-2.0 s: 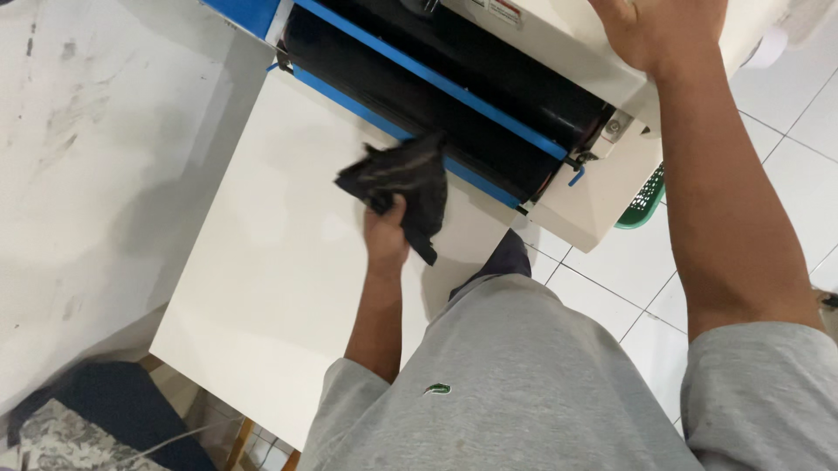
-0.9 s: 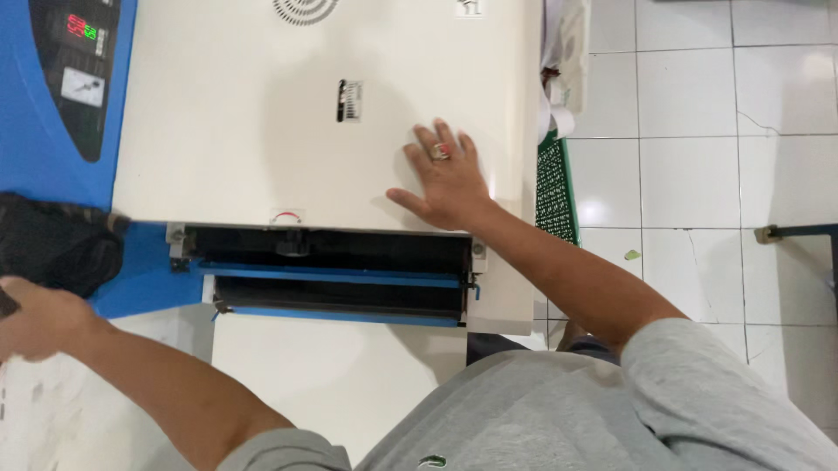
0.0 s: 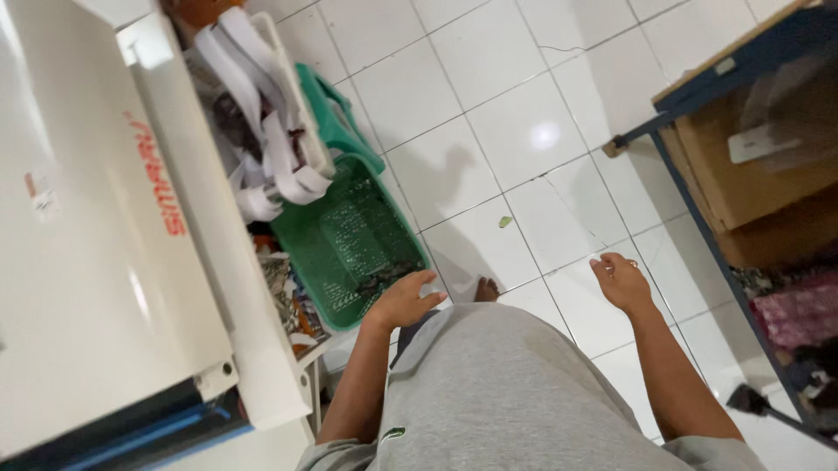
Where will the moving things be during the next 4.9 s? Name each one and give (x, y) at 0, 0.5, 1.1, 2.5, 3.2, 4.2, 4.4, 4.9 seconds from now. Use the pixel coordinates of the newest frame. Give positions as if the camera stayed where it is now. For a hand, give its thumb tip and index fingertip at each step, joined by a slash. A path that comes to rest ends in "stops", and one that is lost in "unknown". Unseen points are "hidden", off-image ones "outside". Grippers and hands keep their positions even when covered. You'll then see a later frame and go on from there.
left hand: (439, 292)/(429, 270) (605, 170)/(606, 125) outside outside outside outside outside outside
right hand: (588, 259)/(597, 256) (579, 99)/(554, 110) outside outside outside outside outside outside

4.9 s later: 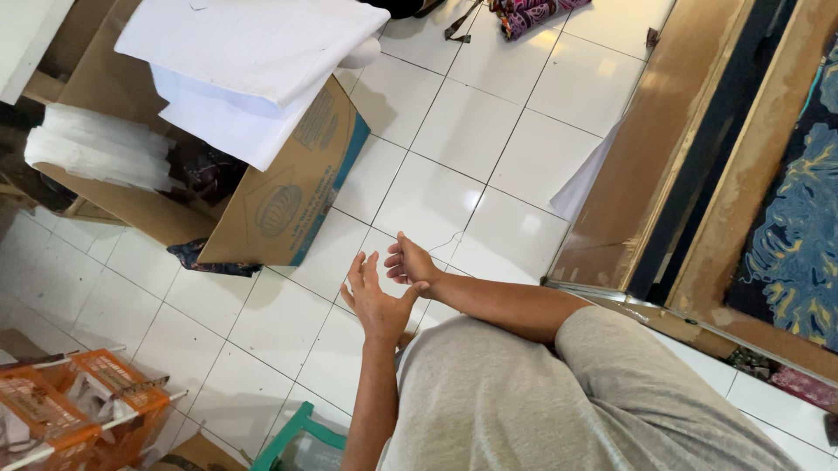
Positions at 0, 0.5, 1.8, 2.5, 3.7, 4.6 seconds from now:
left hand: (433, 285)/(377, 254) (421, 287)/(400, 260) outside outside outside outside
right hand: (400, 233)/(389, 251) (395, 238)/(386, 253) (333, 438)/(344, 428) outside outside outside

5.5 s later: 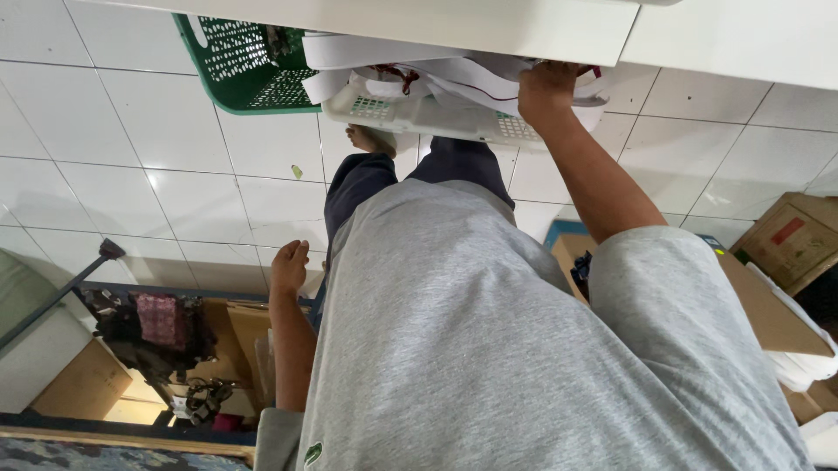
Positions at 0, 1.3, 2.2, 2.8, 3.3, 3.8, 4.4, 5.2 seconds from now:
white fabric strip with maroon backing: (498, 92) (213, 287) (162, 392) (13, 371) outside outside outside outside
left hand: (306, 241)/(300, 242) (111, 327)/(89, 310) (104, 467)/(93, 457) outside outside outside outside outside
right hand: (528, 94)/(531, 91) (365, 254)/(359, 246) (183, 320)/(188, 305) outside outside outside outside outside

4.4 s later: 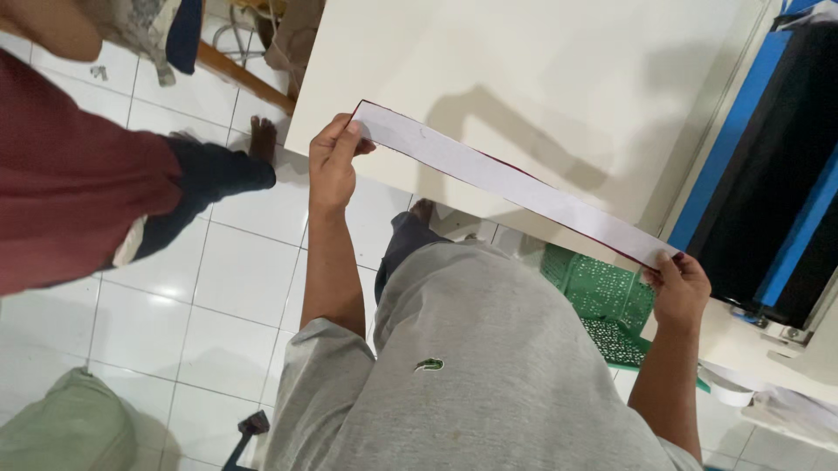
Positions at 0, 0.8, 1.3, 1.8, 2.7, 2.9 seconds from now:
white fabric strip with maroon backing: (513, 184) (503, 66) (503, 66) (503, 66) (503, 66) hidden
left hand: (354, 127)/(368, 124) (454, 125)/(441, 86) (541, 242)/(532, 233) outside outside outside
right hand: (666, 251)/(666, 251) (564, 289)/(568, 291) (530, 390)/(527, 394) outside outside outside

